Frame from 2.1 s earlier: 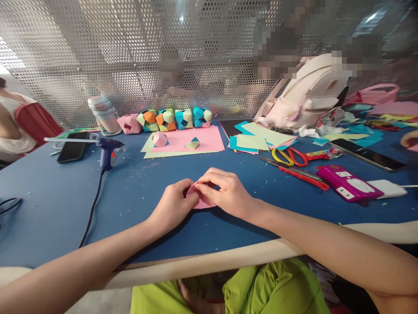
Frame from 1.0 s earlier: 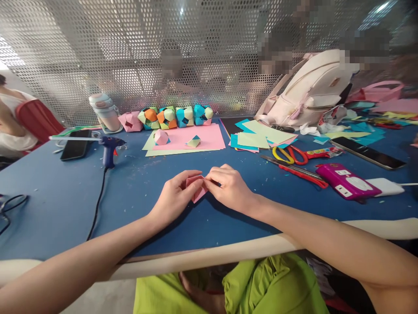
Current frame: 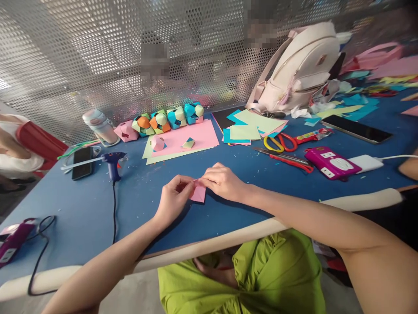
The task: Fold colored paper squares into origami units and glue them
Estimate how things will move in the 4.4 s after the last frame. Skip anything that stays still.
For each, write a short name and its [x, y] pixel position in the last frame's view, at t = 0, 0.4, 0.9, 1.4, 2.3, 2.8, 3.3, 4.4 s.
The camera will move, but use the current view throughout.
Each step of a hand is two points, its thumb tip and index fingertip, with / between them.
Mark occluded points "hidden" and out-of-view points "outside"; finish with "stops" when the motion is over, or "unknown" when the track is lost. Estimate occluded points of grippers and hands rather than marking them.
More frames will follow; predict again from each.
pink folded origami paper: [199, 192] [193, 184] [196, 192] [187, 181] [148, 165] [152, 161] stops
light green paper square: [244, 133] [244, 133] [244, 133] [244, 133] [241, 132] [241, 116] [241, 132] [241, 132]
left hand: [195, 183]/[194, 186] [191, 178]/[188, 181] [196, 185]/[198, 184] [183, 181]/[186, 177] [150, 164]/[147, 157] [152, 162]/[151, 153] [182, 180]/[190, 173] [213, 180]/[219, 181]
right hand: [198, 182]/[204, 188] [197, 180]/[204, 186] [199, 182]/[205, 189] [201, 173]/[205, 174] [250, 137]/[250, 141] [257, 117]/[256, 122] [242, 140]/[242, 143] [241, 136]/[244, 142]

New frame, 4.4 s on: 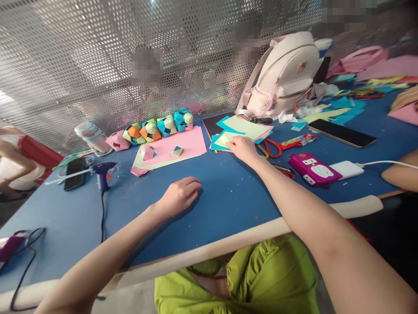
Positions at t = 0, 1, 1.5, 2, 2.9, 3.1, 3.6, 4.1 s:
light green paper square: [229, 140] [185, 180] [185, 183] [182, 189] [176, 195] [177, 194] [178, 194] [181, 195]
left hand: [196, 190]/[202, 190] [178, 181]/[179, 185] [174, 179]/[176, 182] [174, 183]/[176, 180] stops
right hand: [228, 144]/[232, 150] [195, 164]/[209, 174] [194, 166]/[206, 176] [194, 185]/[194, 185] [189, 199]/[185, 200] [190, 200]/[187, 202] [193, 199]/[191, 203] [188, 188]/[187, 187]

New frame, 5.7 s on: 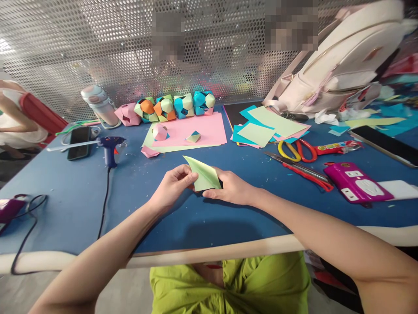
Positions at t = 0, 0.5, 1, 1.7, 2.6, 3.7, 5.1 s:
light green paper square: [204, 175] [207, 171] [213, 180] [210, 191] stops
left hand: [199, 173]/[192, 181] [193, 170]/[188, 174] [193, 179]/[194, 181] [186, 180]/[192, 182] [187, 178]/[190, 182] [188, 179]/[190, 182] [194, 181]/[200, 183]
right hand: [202, 194]/[197, 170] [212, 171]/[211, 171] [220, 174]/[220, 174] [221, 181]/[211, 191] [217, 186]/[208, 194] [215, 191]/[208, 196] [212, 193]/[214, 195]

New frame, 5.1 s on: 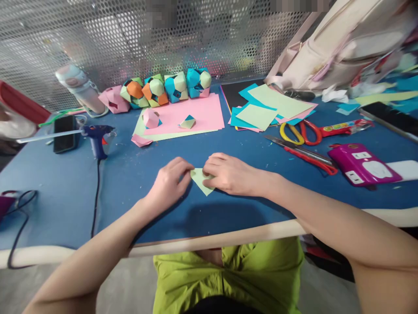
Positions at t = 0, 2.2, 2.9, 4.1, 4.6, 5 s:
left hand: [188, 170]/[194, 172] [205, 197]/[203, 202] [207, 198]/[206, 202] [202, 205]/[202, 204] [200, 203]/[203, 203] [202, 191]/[205, 176]
right hand: [207, 182]/[210, 184] [208, 177]/[196, 176] [213, 206]/[200, 179] [206, 189]/[191, 171] [193, 177]/[177, 172] [217, 164]/[204, 154]

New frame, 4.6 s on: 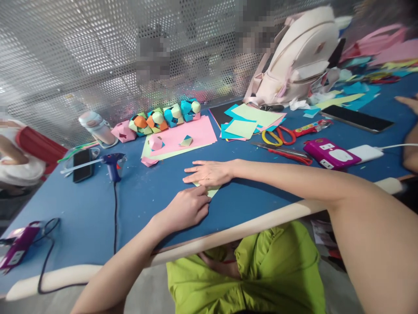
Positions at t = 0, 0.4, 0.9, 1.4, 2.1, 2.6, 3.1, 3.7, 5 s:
light green paper square: [209, 189] [213, 185] [197, 165] [197, 169] [204, 172] [204, 176] [198, 174] [199, 177] [201, 178]
left hand: [208, 205]/[210, 206] [208, 196]/[208, 182] [190, 173]/[186, 186] [192, 172]/[191, 173] [191, 171]/[191, 171] [199, 179]/[201, 169] [195, 174]/[195, 167] [195, 174]/[195, 168] [199, 175]/[198, 169]
right hand: [198, 185]/[184, 183] [216, 170]/[205, 165] [202, 160]/[204, 149] [210, 172]/[201, 168] [209, 168]/[206, 164] [209, 167]/[204, 159] [205, 169]/[208, 169] [205, 165]/[209, 168] [205, 163]/[213, 169]

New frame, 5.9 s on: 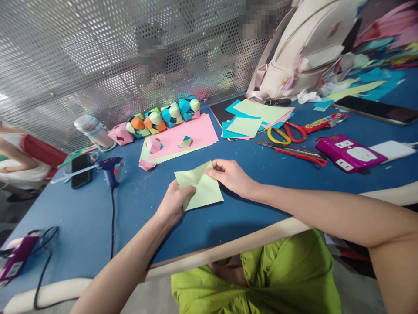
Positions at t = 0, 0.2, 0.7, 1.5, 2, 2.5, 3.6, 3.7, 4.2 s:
light green paper square: [200, 186] [200, 186] [200, 187] [205, 192] [205, 194] [200, 192] stops
left hand: [199, 189]/[200, 178] [198, 190]/[199, 180] [194, 181]/[195, 175] [197, 179]/[201, 177] [202, 182]/[203, 186] [199, 181]/[199, 184] [197, 179]/[194, 184] [197, 179]/[194, 184] [200, 187]/[197, 187]
right hand: [203, 171]/[212, 177] [203, 172]/[212, 176] [205, 172]/[210, 176] [199, 176]/[205, 176] [197, 178]/[206, 179] [203, 180]/[204, 183] [203, 185]/[200, 186] [202, 186]/[203, 188] [204, 185]/[206, 186]

